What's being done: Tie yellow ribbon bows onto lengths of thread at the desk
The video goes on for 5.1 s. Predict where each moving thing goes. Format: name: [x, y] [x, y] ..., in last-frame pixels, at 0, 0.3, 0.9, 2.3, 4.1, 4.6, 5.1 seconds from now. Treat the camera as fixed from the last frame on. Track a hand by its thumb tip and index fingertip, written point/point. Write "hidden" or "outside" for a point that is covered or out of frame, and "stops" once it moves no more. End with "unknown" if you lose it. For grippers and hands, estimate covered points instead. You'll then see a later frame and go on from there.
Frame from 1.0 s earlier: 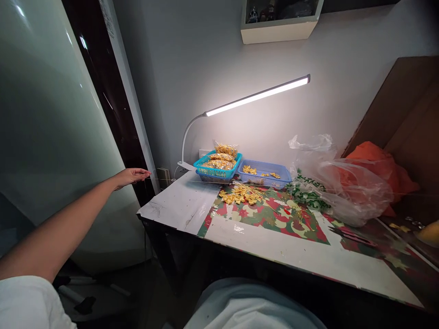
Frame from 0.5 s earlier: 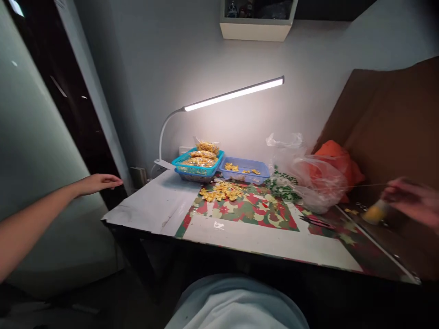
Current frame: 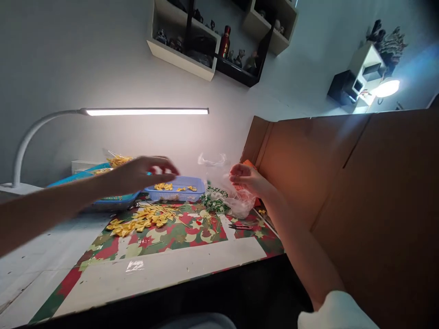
thin yellow thread: [230, 177] [219, 178] [214, 183] [197, 191] hidden hidden [182, 184]
left hand: [191, 180]/[190, 181] [221, 184]/[218, 185] [214, 184]/[210, 188] [170, 197]/[163, 204] unknown
right hand: [228, 180]/[232, 174] [217, 183]/[220, 174] [216, 185]/[216, 177] [223, 181]/[224, 182] unknown

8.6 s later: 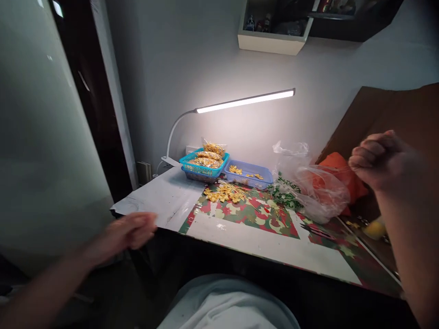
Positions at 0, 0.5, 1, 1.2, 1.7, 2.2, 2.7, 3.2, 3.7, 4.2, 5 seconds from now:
thin yellow thread: [254, 194] [209, 189] [226, 205] [311, 211] [243, 215] [261, 200] [263, 207] [267, 200] [255, 188] [255, 191] [254, 192]
right hand: [379, 130]/[392, 151] [312, 196]/[320, 212] [321, 216]/[329, 232] [319, 199]/[321, 213] [247, 210]/[253, 210] [263, 201]/[265, 202] [266, 210]/[268, 212] [275, 200]/[272, 203] [255, 185]/[256, 189] [257, 190]/[259, 195] [258, 191]/[259, 195]

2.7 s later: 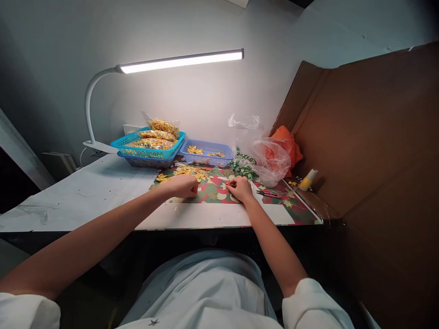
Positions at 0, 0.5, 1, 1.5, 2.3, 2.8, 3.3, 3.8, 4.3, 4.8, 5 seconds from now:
thin yellow thread: [225, 184] [228, 177] [214, 167] [214, 170] stops
left hand: [193, 196]/[192, 198] [208, 186]/[200, 188] [212, 168]/[211, 169] [215, 173]/[210, 171] [214, 175]/[209, 173] [214, 175]/[211, 173] [214, 177]/[209, 175] [216, 176]/[212, 174] stops
right hand: [228, 186]/[230, 187] [235, 176]/[232, 179] [214, 164]/[216, 167] [216, 169]/[218, 173] [216, 169]/[219, 173] [217, 169]/[219, 174] [215, 169]/[217, 172] [215, 168]/[216, 171] [218, 170]/[220, 174] stops

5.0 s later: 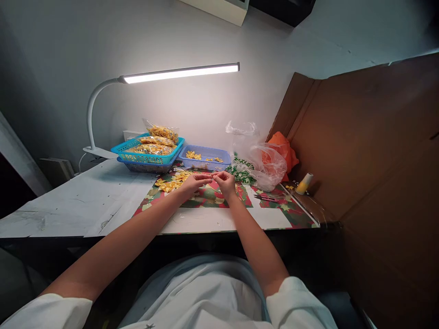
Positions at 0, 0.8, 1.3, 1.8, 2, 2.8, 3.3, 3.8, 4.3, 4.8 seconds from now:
left hand: [214, 181]/[213, 180] [215, 181]/[213, 180] [214, 181]/[213, 179] [213, 182]/[213, 180] [213, 181]/[213, 180] [214, 181]/[212, 179] [202, 177]/[204, 175] [179, 212]/[181, 207] [201, 215]/[198, 215] [198, 215]/[198, 217]
right hand: [214, 176]/[216, 181] [214, 176]/[216, 181] [214, 176]/[216, 181] [213, 176]/[213, 180] [212, 176]/[211, 179] [216, 173]/[212, 172] stops

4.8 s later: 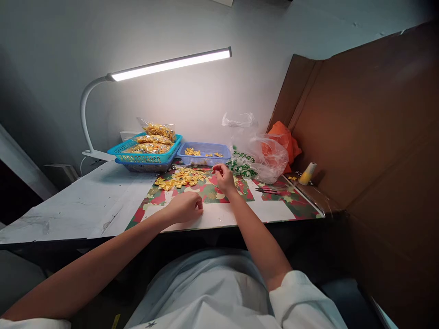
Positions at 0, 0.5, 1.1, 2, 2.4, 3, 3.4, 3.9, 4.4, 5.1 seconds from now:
thin yellow thread: [211, 170] [212, 170] [208, 172] [201, 177] [201, 181] [200, 183] [200, 182] [202, 182] [201, 181] [203, 178]
left hand: [199, 211]/[199, 213] [204, 191]/[196, 194] [200, 177]/[200, 179] [202, 178]/[196, 181] [203, 182]/[197, 185] [203, 183]/[197, 186] [202, 181]/[197, 184] [204, 184]/[201, 189] [203, 183]/[195, 186] [203, 180]/[200, 184]
right hand: [216, 171]/[213, 170] [217, 171]/[212, 169] [212, 173]/[208, 171] [200, 182]/[203, 179] [198, 185]/[202, 186] [199, 186]/[202, 185] [198, 185]/[201, 187] [197, 183]/[203, 185] [198, 183]/[204, 183] [207, 179]/[207, 178]

